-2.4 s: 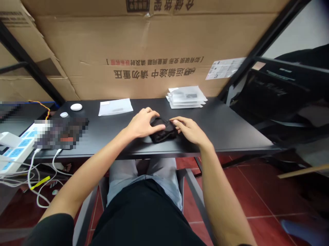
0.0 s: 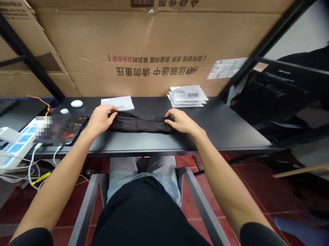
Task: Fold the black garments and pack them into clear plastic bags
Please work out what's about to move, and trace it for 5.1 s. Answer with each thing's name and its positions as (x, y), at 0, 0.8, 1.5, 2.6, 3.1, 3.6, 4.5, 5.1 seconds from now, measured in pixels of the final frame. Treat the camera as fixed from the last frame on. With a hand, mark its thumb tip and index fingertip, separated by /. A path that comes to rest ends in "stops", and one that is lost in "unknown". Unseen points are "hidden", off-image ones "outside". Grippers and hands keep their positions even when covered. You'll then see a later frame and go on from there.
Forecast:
black underwear: (141, 124) (142, 135) (144, 136) (147, 133) (146, 142) stops
frosted plastic bag: (187, 93) (187, 93) (187, 93) (187, 93) (185, 93) (159, 101) (148, 121) (150, 120)
left hand: (116, 113)/(118, 112) (111, 140)/(110, 141) (126, 127)/(132, 122) (138, 131)/(139, 118) (128, 135)/(127, 122) (128, 125)/(124, 105) (136, 130)/(139, 130) (149, 131)/(152, 125)
right hand: (166, 120)/(165, 118) (176, 145)/(174, 146) (167, 129)/(163, 125) (157, 137)/(155, 121) (194, 98)/(191, 93) (171, 109)/(168, 103) (171, 126)/(167, 129) (169, 128)/(166, 131)

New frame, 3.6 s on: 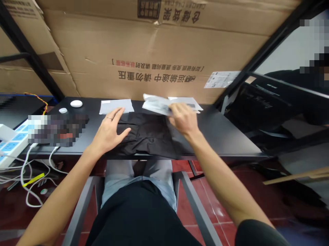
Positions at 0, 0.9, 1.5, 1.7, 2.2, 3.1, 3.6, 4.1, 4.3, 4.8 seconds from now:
black underwear: hidden hidden hidden hidden hidden hidden (149, 128) (148, 133) (149, 131) (156, 130)
frosted plastic bag: (159, 106) (149, 125) (150, 124) (146, 124) (145, 125) (149, 126) (153, 122) (149, 125) (149, 123) (128, 94)
left hand: (129, 128)/(126, 108) (136, 133)/(139, 133) (149, 134)/(152, 129) (162, 134)/(162, 132) (157, 131)/(154, 135) (138, 132)/(137, 131) (145, 121)/(143, 122) (140, 128)/(134, 134) (140, 124)/(133, 127) (115, 94)/(111, 97)
right hand: (171, 114)/(168, 108) (170, 131)/(166, 133) (168, 132)/(165, 135) (168, 132)/(166, 135) (167, 133)/(166, 138) (169, 131)/(169, 135) (156, 134)/(147, 130) (155, 132)/(149, 129) (158, 131)/(150, 127) (165, 128)/(155, 124)

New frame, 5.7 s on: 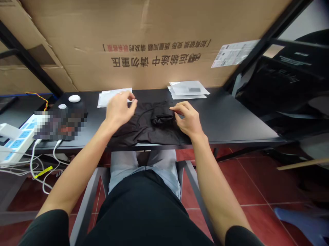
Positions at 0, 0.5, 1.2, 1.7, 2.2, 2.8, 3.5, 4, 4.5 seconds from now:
black underwear: (163, 117) (167, 120) (152, 115) (149, 115) (137, 116) (140, 117) (145, 126) stops
left hand: (135, 101)/(134, 99) (164, 118)/(166, 113) (141, 123)/(140, 114) (134, 111)/(136, 103) (106, 116)/(105, 108) (114, 110)/(117, 108) (115, 145)/(123, 141) (118, 138)/(123, 131) (131, 115)/(133, 114)
right hand: (176, 112)/(169, 109) (174, 112)/(173, 112) (166, 120)/(166, 122) (165, 119)/(166, 121) (166, 119)/(167, 119) (171, 111)/(171, 110) (177, 143)/(172, 137) (175, 134)/(172, 133) unknown

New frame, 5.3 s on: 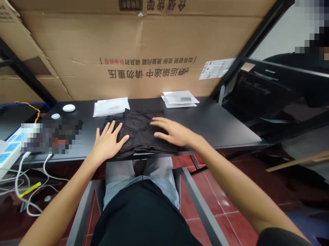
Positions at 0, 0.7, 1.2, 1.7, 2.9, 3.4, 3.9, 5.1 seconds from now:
frosted plastic bag: (180, 98) (175, 97) (147, 99) (140, 122) stops
left hand: (127, 135)/(121, 123) (126, 134)/(121, 123) (126, 134)/(121, 123) (126, 135)/(122, 122) (159, 124)/(161, 125) (141, 126)/(143, 128) (120, 126)/(121, 128) (133, 117)/(125, 122)
right hand: (155, 134)/(150, 123) (179, 102)/(180, 97) (157, 106)/(152, 100) (158, 127)/(146, 118) (165, 125)/(167, 129) (165, 125)/(167, 127) (164, 125)/(166, 127) (148, 128)/(142, 125)

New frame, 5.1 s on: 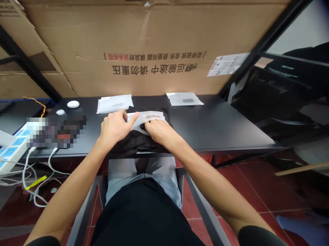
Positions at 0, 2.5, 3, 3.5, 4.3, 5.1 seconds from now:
black underwear: (144, 126) (151, 120) (138, 125) (132, 124) (138, 126) (144, 137)
frosted plastic bag: (145, 118) (114, 103) stops
right hand: (152, 126)/(146, 123) (152, 114)/(146, 116) (141, 130)/(135, 119) (133, 113)/(125, 116) (165, 118)/(162, 117) (170, 134)/(168, 132)

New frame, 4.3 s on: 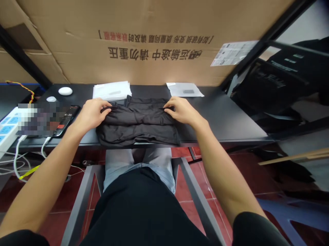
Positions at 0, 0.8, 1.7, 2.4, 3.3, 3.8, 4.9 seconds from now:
black underwear: (138, 116) (144, 127) (143, 121) (144, 132) stops
frosted plastic bag: (185, 90) (185, 90) (185, 90) (183, 89) (142, 113) (145, 112) (145, 113)
left hand: (111, 108)/(112, 106) (120, 121)/(120, 118) (129, 117)/(127, 105) (124, 129)/(122, 112) (136, 123)/(141, 118) (136, 122)/(140, 118) (121, 121)/(120, 122)
right hand: (166, 108)/(163, 107) (171, 124)/(168, 123) (155, 118)/(155, 105) (189, 98)/(189, 86) (155, 122)/(149, 119) (167, 121)/(166, 123) (171, 118)/(173, 123)

